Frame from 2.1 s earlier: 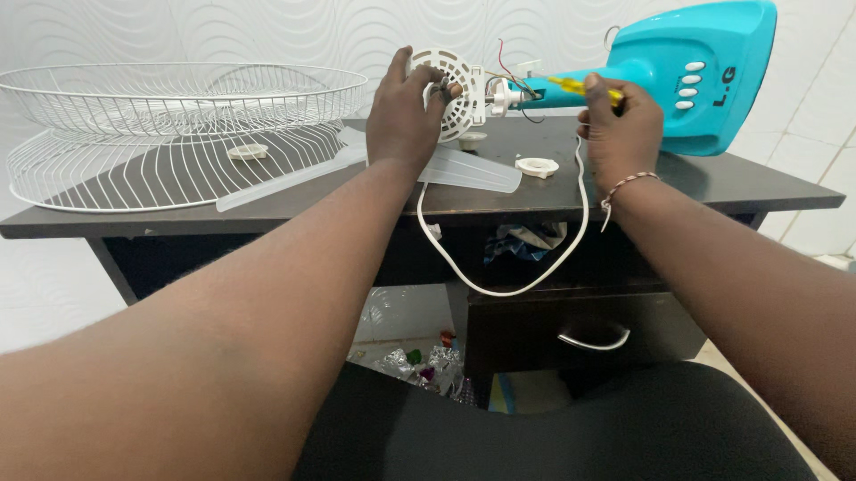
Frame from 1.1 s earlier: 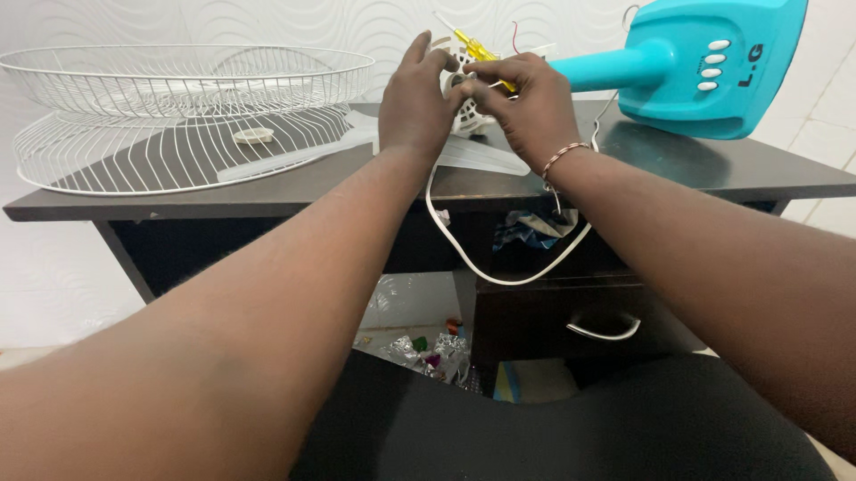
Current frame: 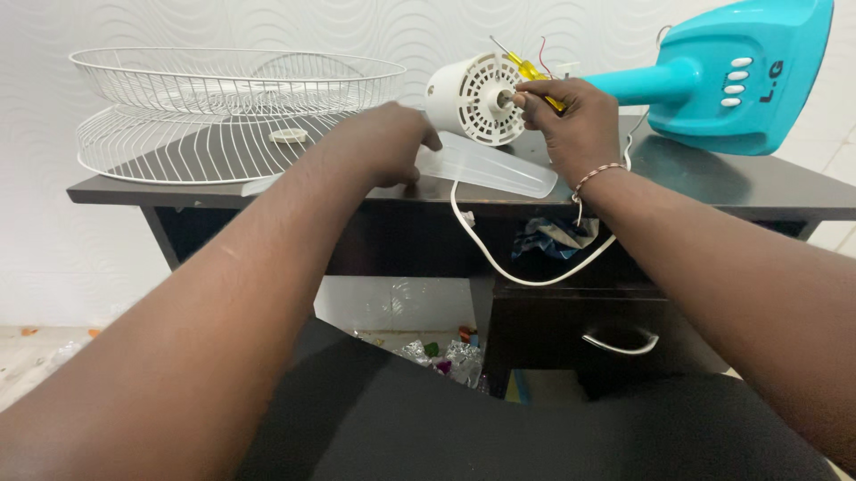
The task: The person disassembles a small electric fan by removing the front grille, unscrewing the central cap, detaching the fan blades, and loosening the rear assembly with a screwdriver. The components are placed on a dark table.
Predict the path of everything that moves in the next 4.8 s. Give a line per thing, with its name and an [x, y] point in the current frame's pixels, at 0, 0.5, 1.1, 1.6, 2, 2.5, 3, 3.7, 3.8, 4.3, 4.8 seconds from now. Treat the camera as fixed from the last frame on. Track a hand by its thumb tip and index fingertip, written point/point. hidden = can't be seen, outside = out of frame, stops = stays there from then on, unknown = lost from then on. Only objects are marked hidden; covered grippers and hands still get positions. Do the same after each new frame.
translucent plastic fan blade: [425, 154] [410, 154] [363, 71] outside [318, 72] [330, 73] stops
white fan motor housing: [479, 99] [481, 99] [481, 100] [481, 100] [481, 100] [480, 101] [492, 99] stops
left hand: [415, 181]/[436, 147] [401, 178]/[398, 140] unknown
right hand: [517, 99]/[521, 90] [533, 95]/[528, 87] [540, 95]/[532, 87] [536, 96]/[532, 90] [533, 99]/[530, 93] [534, 100]/[528, 94] [531, 98]/[527, 92] [525, 98]/[519, 90] [524, 96]/[516, 89] [513, 99]/[508, 90] [537, 83]/[526, 75]

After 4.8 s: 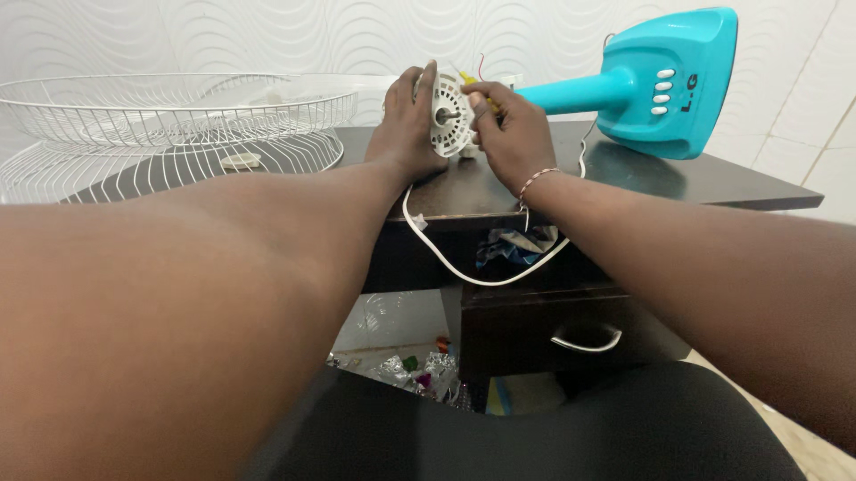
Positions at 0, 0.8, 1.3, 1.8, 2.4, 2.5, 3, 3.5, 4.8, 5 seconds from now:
yellow screwdriver: [472, 83] [491, 117] [491, 117] [489, 119] [487, 122] [485, 120] [470, 118] [475, 111] [463, 118] [489, 118]
right hand: [475, 100]/[466, 93] [488, 112]/[494, 112] [487, 114]/[492, 116] [489, 115]/[490, 120] [495, 108]/[475, 131] [492, 108]/[478, 130] [475, 119]/[481, 126] [474, 86]/[462, 114] [473, 118]/[463, 122] [484, 105]/[459, 112]

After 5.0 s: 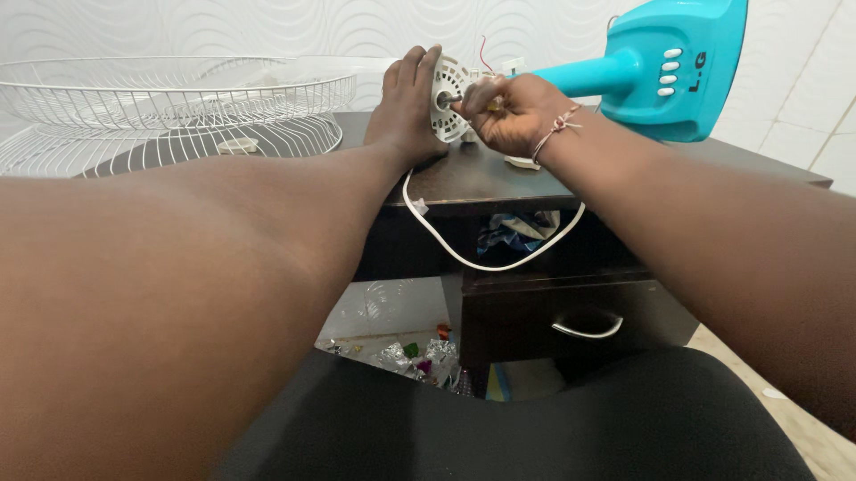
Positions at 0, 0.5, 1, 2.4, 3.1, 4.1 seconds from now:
yellow screwdriver: [492, 104] [465, 100] [465, 100] [483, 124] [477, 113] [490, 105]
right hand: [487, 90]/[462, 97] [483, 108]/[479, 119] [476, 112]/[478, 120] [476, 110]/[468, 124] [482, 114]/[485, 110] [490, 93]/[483, 116]

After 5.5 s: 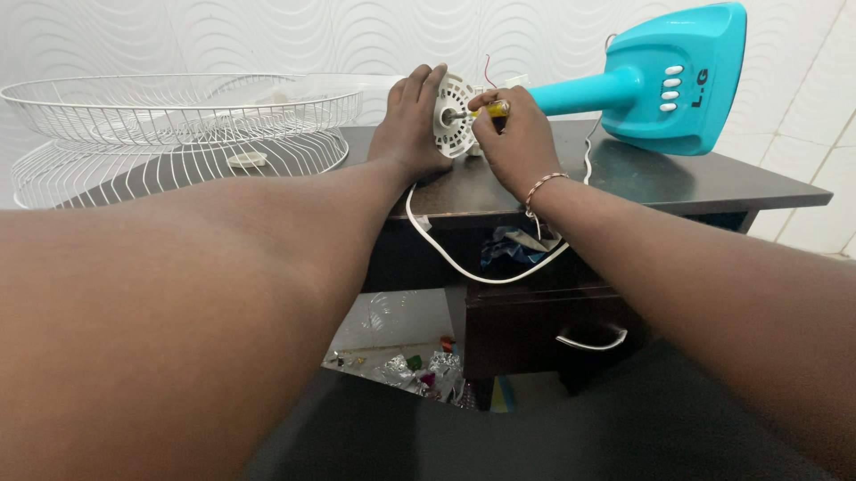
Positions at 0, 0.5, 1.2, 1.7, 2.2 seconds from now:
right hand: [481, 112]/[478, 107] [478, 123]/[468, 115] [489, 92]/[503, 105] [505, 84]/[502, 137] [489, 110]/[498, 124]

